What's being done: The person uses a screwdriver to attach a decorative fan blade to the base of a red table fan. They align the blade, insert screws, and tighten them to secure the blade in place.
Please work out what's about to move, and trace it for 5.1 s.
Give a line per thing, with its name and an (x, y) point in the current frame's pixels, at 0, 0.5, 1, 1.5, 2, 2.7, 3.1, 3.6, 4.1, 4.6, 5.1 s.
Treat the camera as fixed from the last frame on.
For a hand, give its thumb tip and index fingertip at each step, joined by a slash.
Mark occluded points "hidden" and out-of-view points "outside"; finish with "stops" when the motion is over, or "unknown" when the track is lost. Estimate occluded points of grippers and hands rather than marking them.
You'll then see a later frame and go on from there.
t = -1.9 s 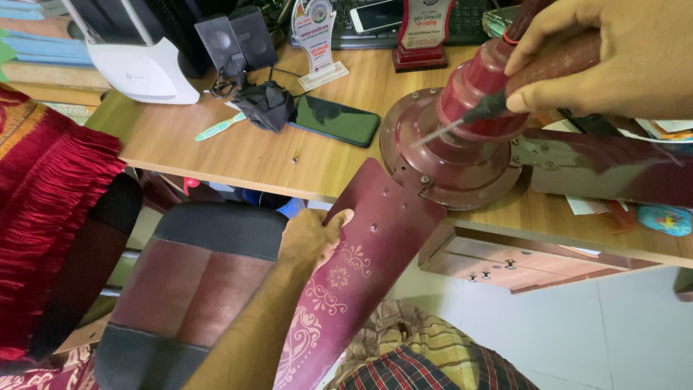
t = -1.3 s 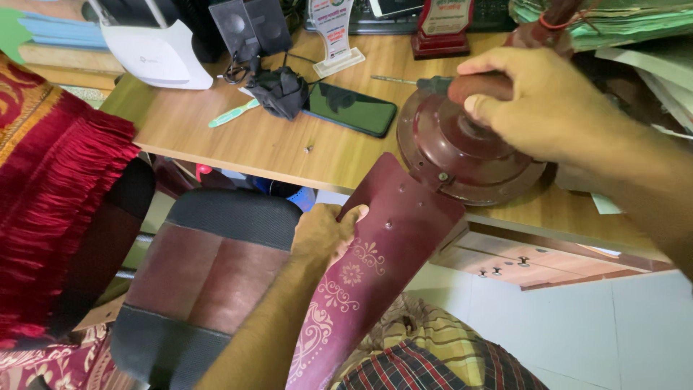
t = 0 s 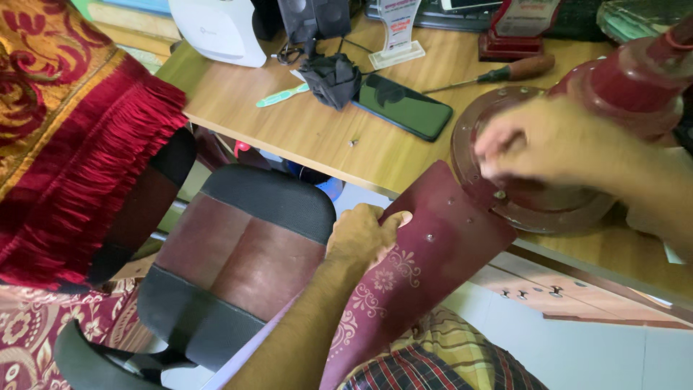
right hand: (481, 168)/(481, 148) (499, 197)/(499, 189) (500, 200)/(500, 198) (481, 200)/(488, 188) (483, 197)/(496, 193) (497, 202)/(503, 193) (487, 199)/(511, 196) (492, 194)/(495, 187) (485, 197)/(499, 194) (489, 199)/(493, 189) (485, 197)/(516, 200)

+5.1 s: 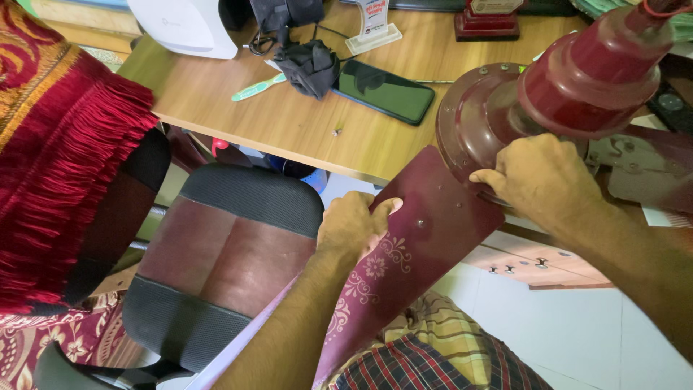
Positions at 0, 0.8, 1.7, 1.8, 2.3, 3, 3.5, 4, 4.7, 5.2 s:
right hand: (479, 179)/(509, 180) (485, 189)/(482, 181) (488, 176)/(496, 169) (492, 183)/(488, 172) (485, 177)/(492, 170) (480, 180)/(500, 173) (484, 187)/(495, 169) (482, 184)/(494, 171) (494, 173)/(484, 156) (494, 166)/(482, 159)

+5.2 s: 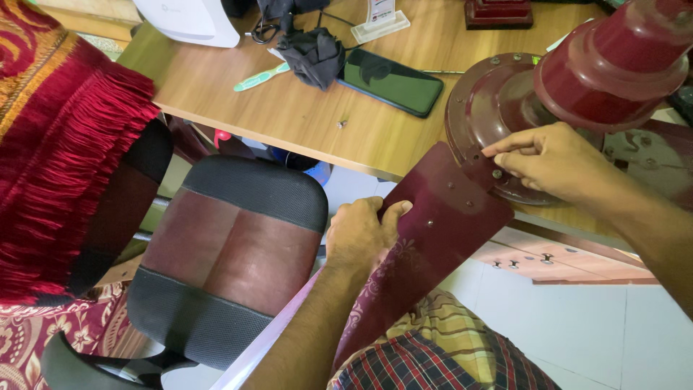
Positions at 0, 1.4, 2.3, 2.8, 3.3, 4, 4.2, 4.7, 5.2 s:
small metal screw: (341, 124) (341, 124) (341, 124) hidden hidden (476, 154) (470, 157) hidden hidden
right hand: (499, 163)/(487, 156) (491, 166)/(485, 159) (395, 132)/(394, 125) (360, 143)/(339, 129) (350, 118)/(351, 118) (495, 161)/(490, 151) (491, 160)/(484, 150) (474, 161)/(484, 160) (462, 161)/(483, 153)

